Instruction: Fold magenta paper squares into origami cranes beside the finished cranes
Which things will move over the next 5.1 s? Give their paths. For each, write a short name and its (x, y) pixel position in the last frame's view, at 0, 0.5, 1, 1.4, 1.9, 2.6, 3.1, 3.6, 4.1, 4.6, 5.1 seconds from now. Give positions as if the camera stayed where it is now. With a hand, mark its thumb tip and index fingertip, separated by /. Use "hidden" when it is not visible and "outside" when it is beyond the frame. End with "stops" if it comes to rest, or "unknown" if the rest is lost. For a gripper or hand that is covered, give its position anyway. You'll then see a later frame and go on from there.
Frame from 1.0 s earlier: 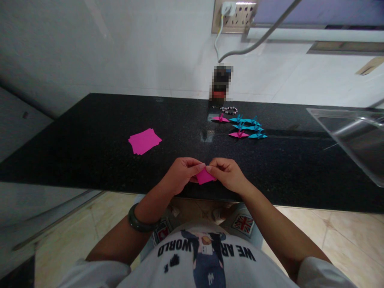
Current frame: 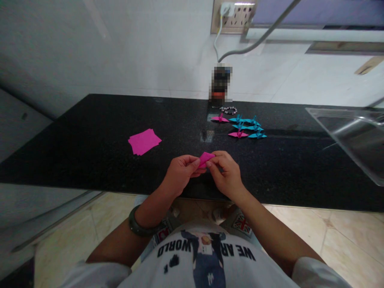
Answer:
partly folded magenta origami paper: (206, 159) (204, 159) (199, 166) (198, 166) (198, 169) (203, 164) (199, 173) (199, 174) (200, 163) (200, 169) (204, 161)
left hand: (204, 160)/(204, 163) (205, 164)/(204, 163) (198, 159)/(196, 152) (199, 158)/(201, 159) (200, 159)/(202, 163) (202, 162)/(201, 167) (202, 160)/(202, 164) (202, 159)/(199, 170) (197, 160)/(195, 171) (199, 160)/(196, 161) (205, 168)/(201, 163)
right hand: (210, 164)/(208, 166) (209, 163)/(209, 158) (203, 166)/(202, 166) (202, 167)/(203, 168) (198, 169)/(199, 172) (200, 167)/(203, 173) (199, 172)/(202, 178) (197, 173)/(200, 180) (199, 165)/(201, 173) (202, 167)/(205, 173) (207, 162)/(206, 164)

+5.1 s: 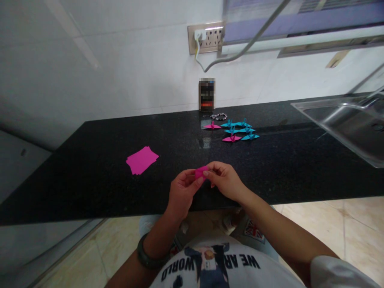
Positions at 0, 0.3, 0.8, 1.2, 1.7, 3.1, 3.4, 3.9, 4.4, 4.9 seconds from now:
partly folded magenta origami paper: (201, 172) (200, 177) (203, 180) (203, 181) (205, 184) (202, 182) (199, 175) (202, 175) (202, 178) (203, 181)
left hand: (202, 178)/(199, 173) (199, 176)/(197, 173) (202, 179)/(200, 175) (202, 180)/(200, 175) (200, 180)/(199, 175) (202, 176)/(203, 177) (203, 177)/(204, 181) (197, 171)/(198, 178) (200, 174)/(203, 178) (201, 177)/(200, 174)

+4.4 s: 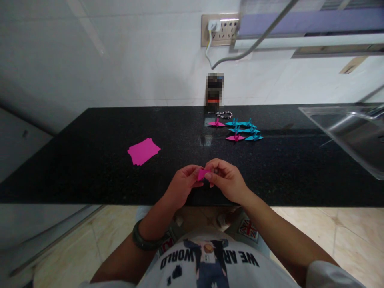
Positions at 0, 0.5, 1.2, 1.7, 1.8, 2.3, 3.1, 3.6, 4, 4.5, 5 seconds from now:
left hand: (202, 170)/(205, 174) (203, 173)/(202, 170) (202, 174)/(200, 169) (201, 173)/(203, 170) (201, 170)/(204, 172) (202, 175)/(202, 174) (207, 175)/(208, 178) (205, 173)/(206, 179) (204, 172)/(204, 179) (199, 167)/(200, 172) (200, 170)/(200, 175)

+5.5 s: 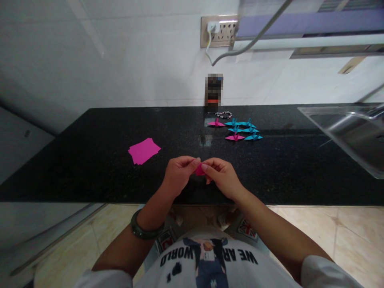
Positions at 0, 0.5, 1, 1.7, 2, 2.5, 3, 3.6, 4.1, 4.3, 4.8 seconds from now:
partly folded magenta origami paper: (200, 169) (203, 142) (203, 138) stops
left hand: (201, 160)/(201, 165) (202, 139)/(204, 142) (202, 134)/(204, 137) (203, 138)/(204, 137) (203, 138)/(204, 138) (202, 139)/(204, 139) (202, 139)/(204, 141) (203, 139)/(204, 141) (207, 145)/(206, 142) stops
right hand: (203, 166)/(202, 168) (205, 146)/(207, 138) (206, 141)/(203, 132) (211, 139)/(210, 133) (211, 139)/(206, 134) (210, 139)/(206, 137) (211, 139)/(206, 139) (213, 140)/(210, 138) (213, 139)/(211, 140) (211, 141)/(209, 139) (209, 142)/(204, 143)

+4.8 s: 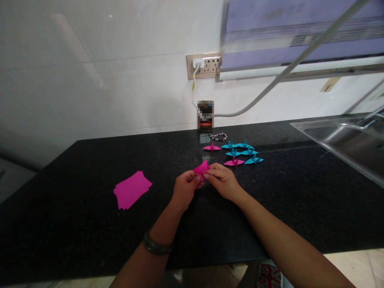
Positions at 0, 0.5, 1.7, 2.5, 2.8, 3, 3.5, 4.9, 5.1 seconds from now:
partly folded magenta origami paper: (202, 169) (205, 173) (208, 171) (205, 179) (209, 176) (210, 177) (209, 178) (207, 177) (203, 176)
right hand: (207, 176)/(202, 177) (207, 175)/(204, 181) (206, 173)/(205, 173) (206, 176)/(207, 175) (207, 175)/(208, 174) (205, 176)/(207, 174) (208, 174)/(206, 174) (204, 179)/(202, 174) (201, 183)/(200, 174)

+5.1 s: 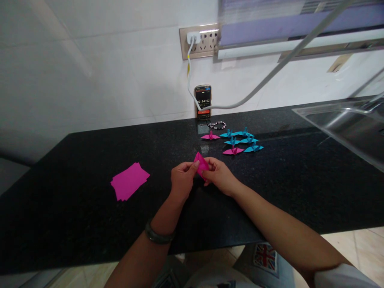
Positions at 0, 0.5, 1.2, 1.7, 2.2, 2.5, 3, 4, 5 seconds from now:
partly folded magenta origami paper: (201, 166) (199, 165) (206, 170) (206, 171) (206, 171) (208, 173) (209, 174) (205, 171) (215, 158)
left hand: (198, 164)/(199, 166) (198, 164)/(199, 166) (203, 166)/(205, 168) (203, 167)/(204, 171) (203, 167)/(204, 171) (204, 168)/(205, 172) (206, 170)/(206, 174) (205, 167)/(206, 171) (211, 173)/(209, 176)
right hand: (199, 173)/(198, 163) (203, 173)/(200, 158) (207, 162)/(204, 164) (208, 161)/(204, 162) (208, 161)/(204, 163) (203, 166)/(203, 165) (205, 164)/(205, 168) (206, 163)/(203, 166) (220, 152)/(216, 153)

